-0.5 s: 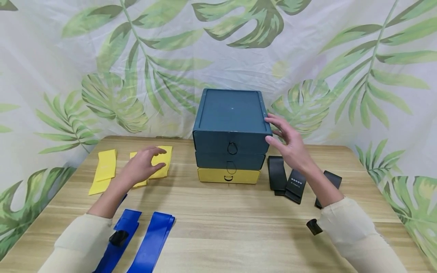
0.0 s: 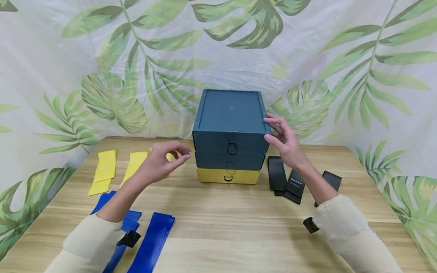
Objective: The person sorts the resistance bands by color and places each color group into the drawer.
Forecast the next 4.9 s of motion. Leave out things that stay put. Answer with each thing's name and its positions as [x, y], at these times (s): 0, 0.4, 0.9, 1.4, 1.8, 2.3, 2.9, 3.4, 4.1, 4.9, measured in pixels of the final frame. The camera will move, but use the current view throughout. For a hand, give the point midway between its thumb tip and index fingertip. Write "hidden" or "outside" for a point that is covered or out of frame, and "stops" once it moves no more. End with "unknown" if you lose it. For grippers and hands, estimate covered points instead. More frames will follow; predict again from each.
dark teal drawer with loop pull: [232, 143] [232, 143] [232, 143] [233, 143] [232, 144] [233, 151] [232, 158] [233, 162] stops
left hand: [182, 155] [206, 155] [223, 154] [224, 155] [225, 157] [225, 165] [223, 176] [224, 182] [223, 190] [178, 187]

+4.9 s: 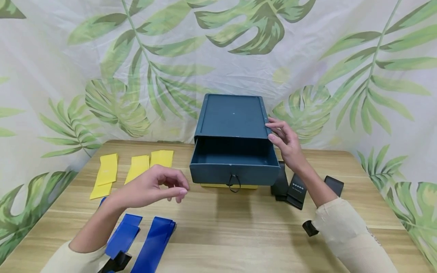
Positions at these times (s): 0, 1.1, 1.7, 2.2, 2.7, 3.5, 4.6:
yellow resistance band: [162, 159] [162, 159] [162, 159] [166, 170] [166, 171] [169, 173] [189, 172]
left hand: [180, 191] [161, 153] [160, 152] [159, 151] [162, 149] [163, 147] [166, 147]

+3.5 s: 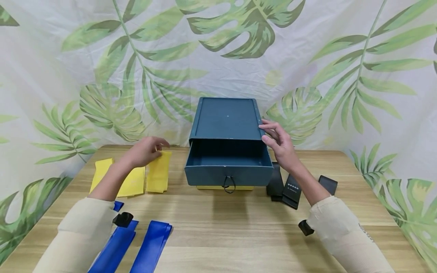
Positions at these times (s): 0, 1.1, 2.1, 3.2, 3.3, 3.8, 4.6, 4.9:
yellow resistance band: [158, 171] [172, 163] [172, 142] [222, 132] [230, 131] [252, 141] [241, 154] [236, 156]
left hand: [159, 150] [162, 150] [157, 121] [206, 105] [213, 107] [240, 118] [225, 140] [217, 144]

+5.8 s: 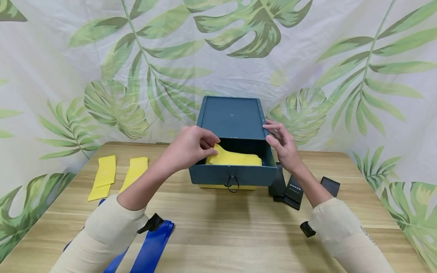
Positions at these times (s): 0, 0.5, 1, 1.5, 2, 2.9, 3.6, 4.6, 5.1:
yellow resistance band: [136, 171] [136, 171] [136, 171] [136, 171] [136, 171] [136, 176] [137, 173] hidden [168, 168]
left hand: [210, 149] [200, 144] [168, 139] [146, 151] [134, 153] [135, 159] [139, 151] [150, 136] [153, 133]

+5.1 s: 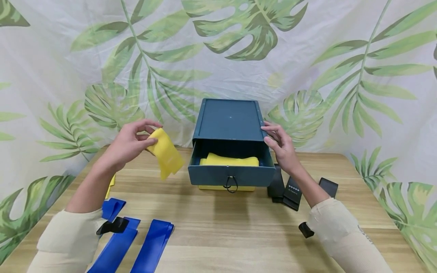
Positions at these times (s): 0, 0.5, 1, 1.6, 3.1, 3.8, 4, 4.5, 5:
yellow resistance band: [167, 153] [168, 147] [170, 141] [174, 131] [255, 131] [254, 140] [256, 141] [230, 153] [226, 156]
left hand: [153, 134] [152, 127] [153, 121] [156, 108] [243, 110] [247, 121] [246, 125] [219, 138] [207, 142]

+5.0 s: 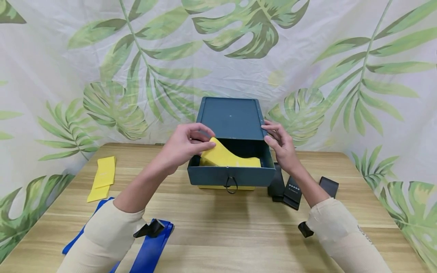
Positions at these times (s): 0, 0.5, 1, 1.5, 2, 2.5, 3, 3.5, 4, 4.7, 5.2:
yellow resistance band: [103, 179] [103, 179] [103, 179] [103, 179] [103, 179] [103, 179] [103, 179] [106, 179] [108, 178] [115, 161] hidden
left hand: [207, 142] [204, 145] [185, 137] [141, 145] [108, 156] [99, 162] [100, 164] [103, 160] [102, 159] [95, 144] [103, 138]

